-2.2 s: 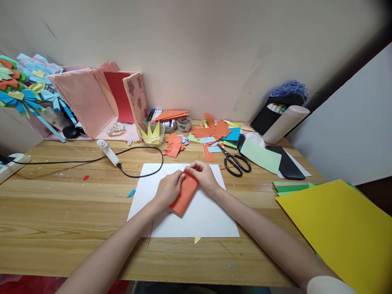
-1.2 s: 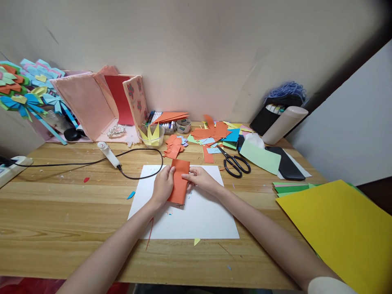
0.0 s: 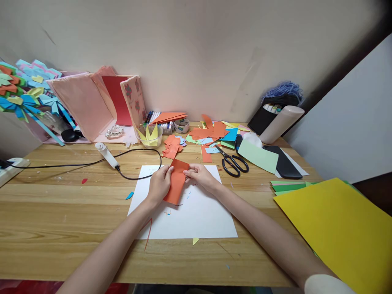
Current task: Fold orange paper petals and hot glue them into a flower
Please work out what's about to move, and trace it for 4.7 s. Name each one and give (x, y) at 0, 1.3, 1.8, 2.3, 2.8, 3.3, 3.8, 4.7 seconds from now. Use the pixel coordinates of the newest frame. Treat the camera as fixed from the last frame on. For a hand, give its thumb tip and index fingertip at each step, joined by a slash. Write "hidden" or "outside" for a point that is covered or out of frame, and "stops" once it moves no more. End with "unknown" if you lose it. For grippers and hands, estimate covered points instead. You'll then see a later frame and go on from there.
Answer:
orange folding paper square: (176, 182) (175, 183) (172, 184) (179, 161) (176, 163) (179, 160) (175, 164) (179, 162)
left hand: (172, 168)/(172, 177) (172, 168)/(173, 177) (173, 167)/(173, 175) (183, 170)/(186, 174) (179, 168)/(178, 175) (171, 162)/(169, 171) (178, 172)/(174, 166) (181, 169)/(176, 169)
right hand: (182, 172)/(180, 173) (185, 168)/(184, 172) (181, 175)/(182, 176) (189, 163)/(189, 164) (186, 165)/(187, 166) (189, 163)/(190, 164) (186, 166)/(188, 168) (180, 174)/(179, 176)

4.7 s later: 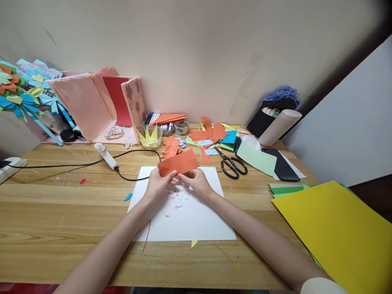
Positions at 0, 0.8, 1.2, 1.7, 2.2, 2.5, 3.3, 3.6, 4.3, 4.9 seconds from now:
orange folding paper square: (178, 163) (171, 164) (171, 163) (175, 166) (176, 163) (174, 164) (173, 174) (181, 181) (181, 178) (180, 176)
left hand: (181, 171)/(176, 171) (172, 169)/(166, 175) (172, 169)/(166, 173) (177, 174)/(173, 172) (170, 168)/(168, 164) (167, 168)/(166, 164) (170, 170)/(171, 164) (173, 178)/(169, 159) (179, 195)/(182, 192) (177, 185)/(170, 192)
right hand: (180, 175)/(178, 178) (196, 159)/(193, 161) (194, 161)/(195, 161) (186, 169)/(185, 169) (186, 167)/(186, 170) (188, 166)/(190, 170) (188, 169)/(190, 160) (193, 176)/(190, 177) (197, 188)/(194, 188) (191, 181)/(195, 186)

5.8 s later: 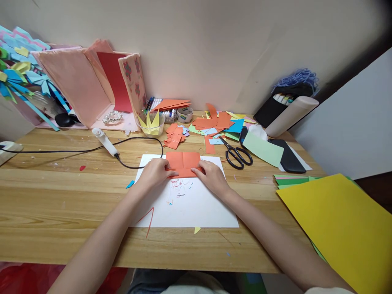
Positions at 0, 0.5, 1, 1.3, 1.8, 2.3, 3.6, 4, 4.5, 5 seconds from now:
orange folding paper square: (183, 164) (183, 164) (184, 164) (188, 165) (189, 163) (188, 164) (192, 178) (190, 181) stops
left hand: (178, 173)/(167, 175) (177, 173)/(167, 171) (176, 171)/(167, 169) (174, 169)/(167, 169) (190, 177)/(185, 179) (176, 175)/(177, 174) (184, 172)/(187, 171) (185, 171)/(188, 167) (185, 171)/(190, 168) (187, 171)/(188, 173)
right hand: (194, 169)/(200, 173) (195, 169)/(198, 170) (192, 185)/(180, 178) (204, 186)/(191, 178) (205, 189)/(195, 180) (202, 180)/(201, 183) (200, 163)/(199, 166) (201, 173)/(192, 169) (198, 176)/(191, 174) (198, 176)/(194, 177)

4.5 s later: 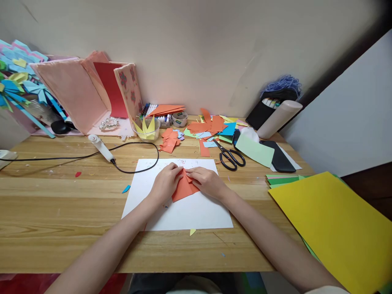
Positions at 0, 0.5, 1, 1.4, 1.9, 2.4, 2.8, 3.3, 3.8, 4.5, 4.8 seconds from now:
left hand: (180, 174)/(185, 171) (182, 174)/(183, 176) (185, 176)/(184, 175) (187, 178)/(184, 173) (186, 178)/(186, 172) (180, 172)/(174, 166) (179, 173)/(182, 172) (179, 175)/(183, 175) (184, 183)/(182, 183) (182, 181)/(178, 177) (184, 184)/(185, 171)
right hand: (193, 179)/(186, 177) (193, 179)/(190, 180) (193, 179)/(189, 181) (197, 180)/(193, 182) (200, 176)/(207, 183) (193, 178)/(186, 177) (193, 178)/(187, 178) (192, 178)/(185, 174) (188, 175)/(182, 173) (186, 183)/(183, 171) (186, 189)/(183, 169)

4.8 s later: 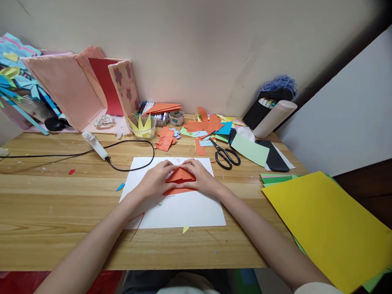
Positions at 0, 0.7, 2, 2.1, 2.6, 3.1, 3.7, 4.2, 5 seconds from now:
orange folding paper square: (180, 180) (181, 183) (183, 169) (183, 172) (181, 170) (180, 170) (183, 169) (185, 169) (184, 173)
left hand: (178, 183)/(180, 170) (173, 180)/(182, 175) (172, 172)/(176, 173) (172, 175)/(175, 178) (174, 172)/(172, 179) (174, 171)/(170, 177) (174, 172)/(181, 164) (176, 175)/(183, 166) (178, 171)/(183, 171)
right hand: (181, 187)/(177, 167) (181, 185)/(180, 175) (191, 173)/(187, 176) (190, 176)/(187, 179) (187, 169)/(190, 175) (187, 169)/(192, 172) (189, 170)/(189, 169) (192, 178)/(187, 179) (193, 172)/(190, 174)

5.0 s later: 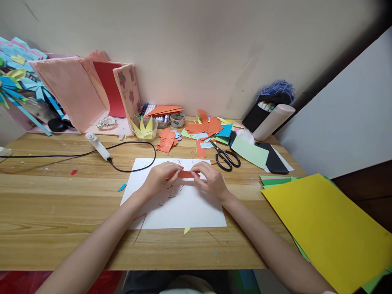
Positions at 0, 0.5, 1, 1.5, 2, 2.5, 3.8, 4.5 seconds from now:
orange folding paper square: (186, 174) (182, 179) (183, 185) (182, 187) (184, 189) (185, 185) stops
left hand: (179, 172)/(184, 172) (180, 170)/(179, 174) (185, 176)/(185, 178) (186, 177)/(184, 180) (188, 182)/(184, 184) (187, 178)/(185, 180) (184, 174)/(183, 179) (185, 175)/(182, 180)

